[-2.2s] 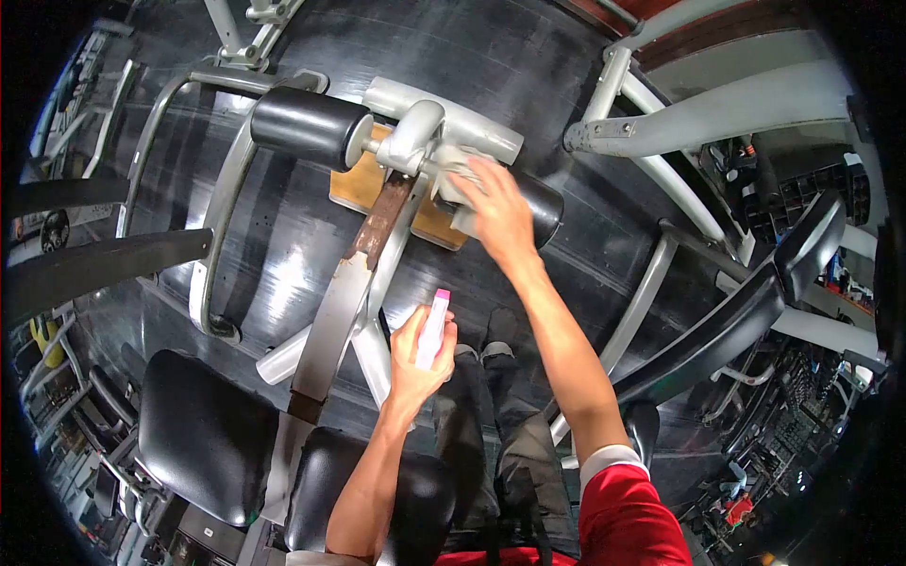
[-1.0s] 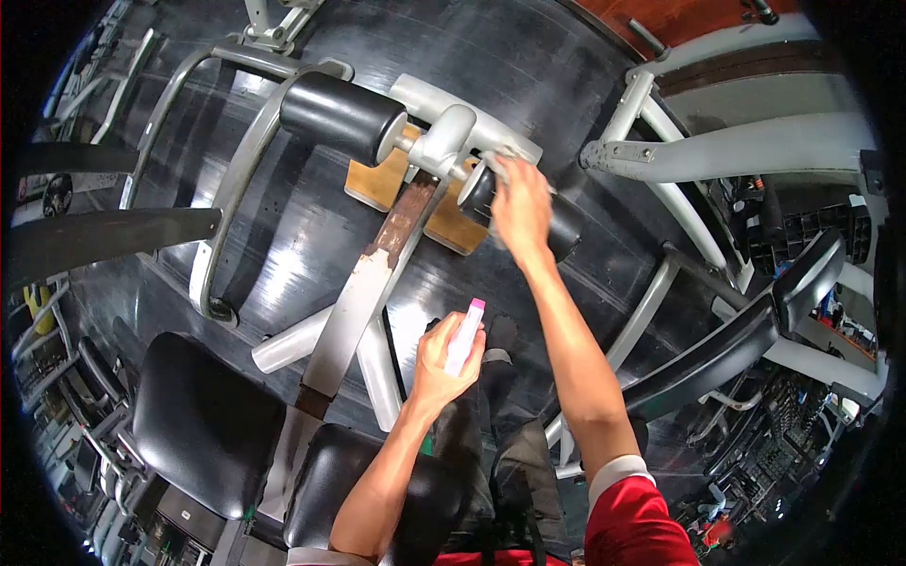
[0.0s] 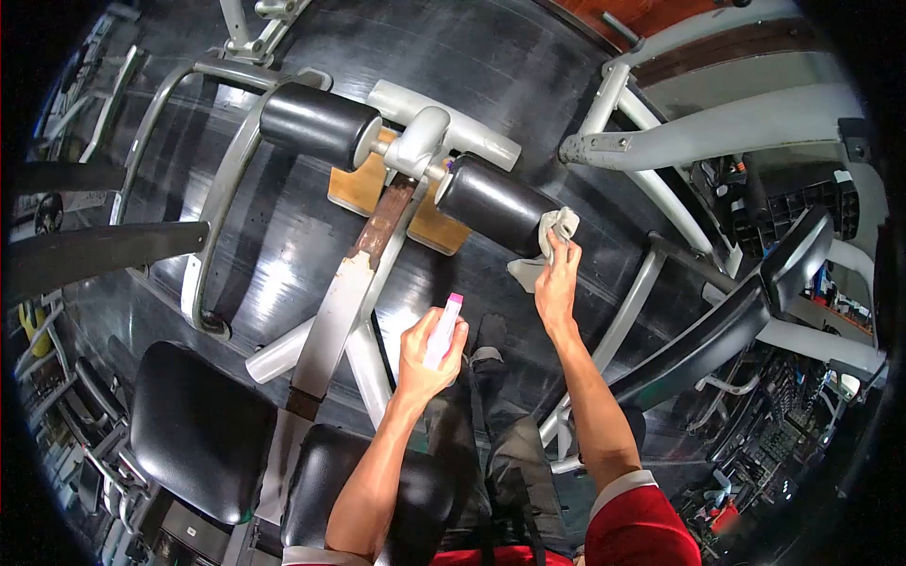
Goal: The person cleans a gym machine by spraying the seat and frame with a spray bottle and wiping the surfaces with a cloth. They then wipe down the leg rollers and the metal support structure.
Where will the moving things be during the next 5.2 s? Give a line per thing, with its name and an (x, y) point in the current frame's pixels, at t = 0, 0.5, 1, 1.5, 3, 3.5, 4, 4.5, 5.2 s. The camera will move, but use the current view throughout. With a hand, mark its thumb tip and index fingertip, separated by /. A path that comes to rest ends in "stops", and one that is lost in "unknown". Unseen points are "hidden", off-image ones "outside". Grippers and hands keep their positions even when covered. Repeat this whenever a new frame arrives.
white spray bottle with pink nozzle: (442, 337) (445, 336) (440, 334) (441, 334) (435, 347) (450, 350) (445, 305) stops
light grey cleaning cloth: (548, 243) (549, 167) (500, 209) (431, 153) (453, 162) (535, 202) (525, 231) (439, 153) (456, 150)
left hand: (464, 323)/(459, 325) (469, 328)/(463, 325) (464, 323)/(459, 319) (465, 324)/(458, 320) (456, 330)/(453, 329) (477, 338)/(474, 332) (469, 298)/(467, 296) (460, 294)/(458, 292) (463, 290)/(459, 289)
right hand: (552, 266)/(552, 231) (540, 203)/(546, 164) (517, 248)/(498, 225) (444, 180)/(419, 153) (458, 190)/(445, 153) (544, 221)/(538, 188) (530, 272)/(513, 247) (444, 180)/(430, 160) (466, 164)/(459, 141)

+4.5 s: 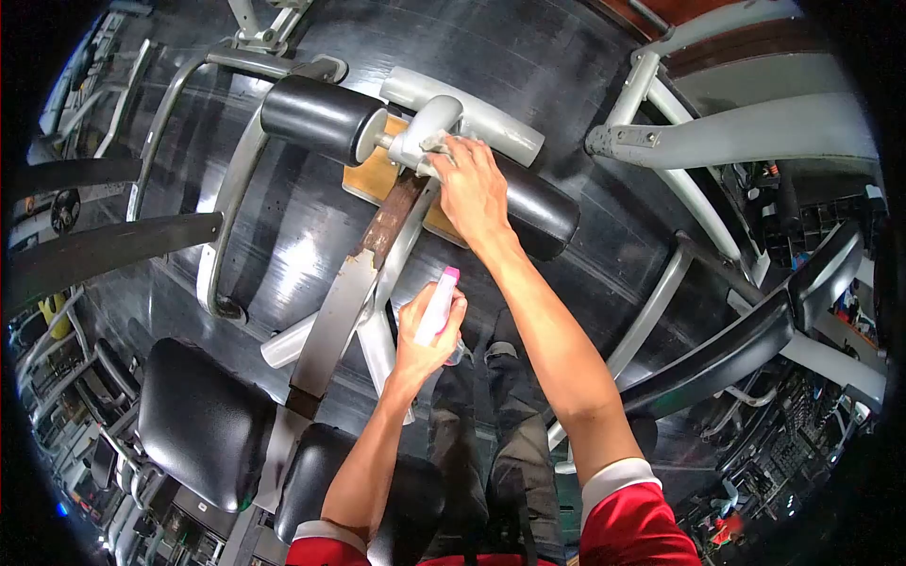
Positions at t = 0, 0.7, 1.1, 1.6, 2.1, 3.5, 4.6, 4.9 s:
light grey cleaning cloth: (444, 147) (463, 145) (571, 201) (515, 154) (476, 143) (566, 143) (455, 154) (543, 200)
right hand: (450, 176)/(435, 155) (474, 160)/(466, 135) (574, 220)/(568, 194) (524, 174)/(517, 155) (485, 170)/(470, 143) (557, 196)/(547, 161) (465, 191)/(441, 163) (551, 227)/(539, 193)

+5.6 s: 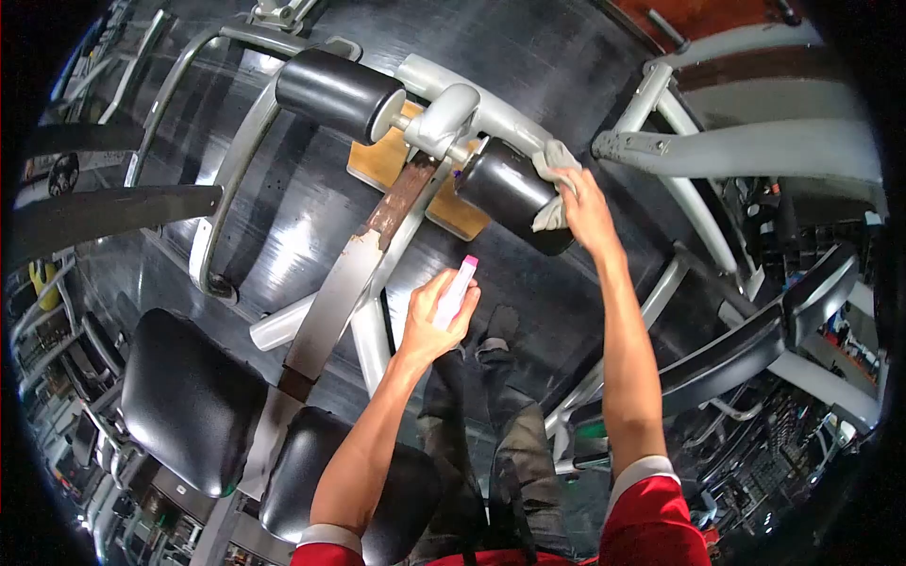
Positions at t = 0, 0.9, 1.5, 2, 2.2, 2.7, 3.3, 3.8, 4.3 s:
white spray bottle with pink nozzle: (453, 299) (444, 296) (439, 290) (412, 242) (421, 210) (426, 214) (413, 233) (444, 244) (422, 248)
light grey cleaning cloth: (555, 178) (472, 140) (500, 131) (558, 163) (556, 164) (418, 106) (425, 105) (425, 98) (463, 79)
left hand: (475, 294)/(469, 289) (464, 284)/(460, 281) (470, 292)/(449, 266) (436, 229)/(428, 228) (442, 196)/(435, 201) (445, 200)/(437, 196) (438, 224)/(421, 214) (487, 251)/(453, 207) (458, 250)/(419, 214)
right hand: (563, 188)/(555, 171) (489, 179)/(464, 163) (511, 157)/(497, 134) (572, 190)/(559, 170) (569, 184)/(559, 166) (443, 135)/(418, 112) (436, 139)/(412, 111) (438, 135)/(410, 108) (456, 108)/(460, 83)

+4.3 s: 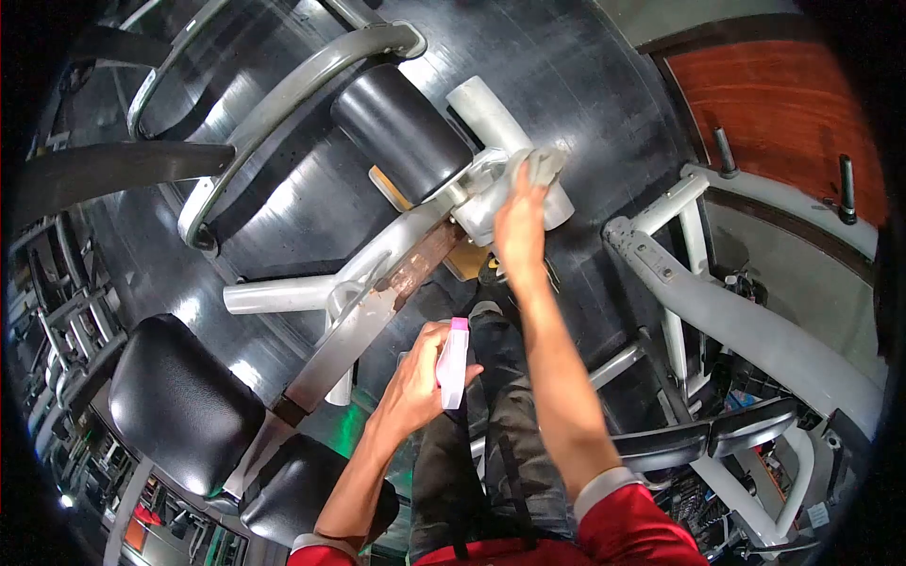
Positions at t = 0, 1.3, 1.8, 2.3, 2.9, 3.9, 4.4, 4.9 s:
white spray bottle with pink nozzle: (452, 365) (424, 366) (434, 352) (378, 299) (303, 281) (293, 248) (303, 254) (304, 253)
light grey cleaning cloth: (532, 171) (510, 156) (538, 199) (536, 226) (358, 61) (426, 160) (386, 94) (330, 74)
left hand: (480, 375)/(457, 335) (449, 363)/(441, 326) (461, 350)/(453, 318) (397, 287)/(395, 275) (331, 275)/(330, 257) (314, 244)/(317, 229) (324, 251)/(327, 238) (325, 249)/(328, 236)
right hand: (514, 200)/(527, 171) (508, 158)/(514, 165) (531, 181)/(519, 176) (553, 217)/(542, 202) (375, 117)/(349, 85) (433, 203)/(413, 182) (408, 154)/(374, 113) (355, 95)/(327, 76)

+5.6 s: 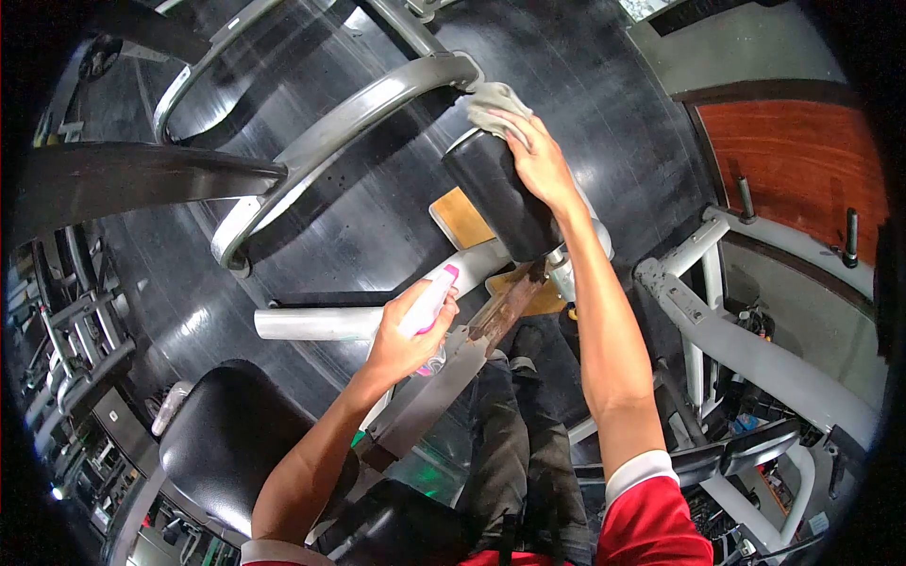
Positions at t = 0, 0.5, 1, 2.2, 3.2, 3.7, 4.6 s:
light grey cleaning cloth: (497, 110) (532, 191) (488, 126) (522, 128) (540, 184) (508, 151) (497, 147)
right hand: (509, 137)/(498, 112) (529, 241)/(519, 212) (499, 171)/(480, 135) (519, 159)/(511, 126) (533, 232)/(520, 195) (527, 215)/(499, 182) (496, 170)/(497, 126)

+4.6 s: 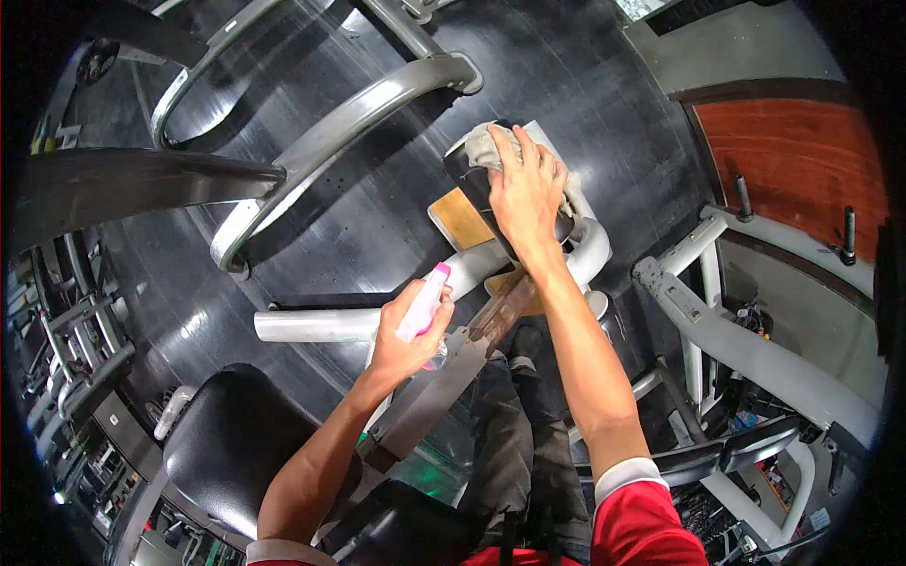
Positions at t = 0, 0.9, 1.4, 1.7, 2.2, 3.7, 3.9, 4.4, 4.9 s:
light grey cleaning cloth: (495, 150) (533, 209) (478, 171) (518, 214) (545, 167) (524, 219) (500, 178) (519, 223) (489, 175)
right hand: (495, 172)/(496, 129) (534, 239)/(529, 194) (487, 201)/(457, 162) (535, 239)/(516, 192) (548, 188)/(551, 164) (539, 246)/(514, 213) (513, 207)/(492, 166) (527, 250)/(509, 212) (469, 212)/(450, 190)

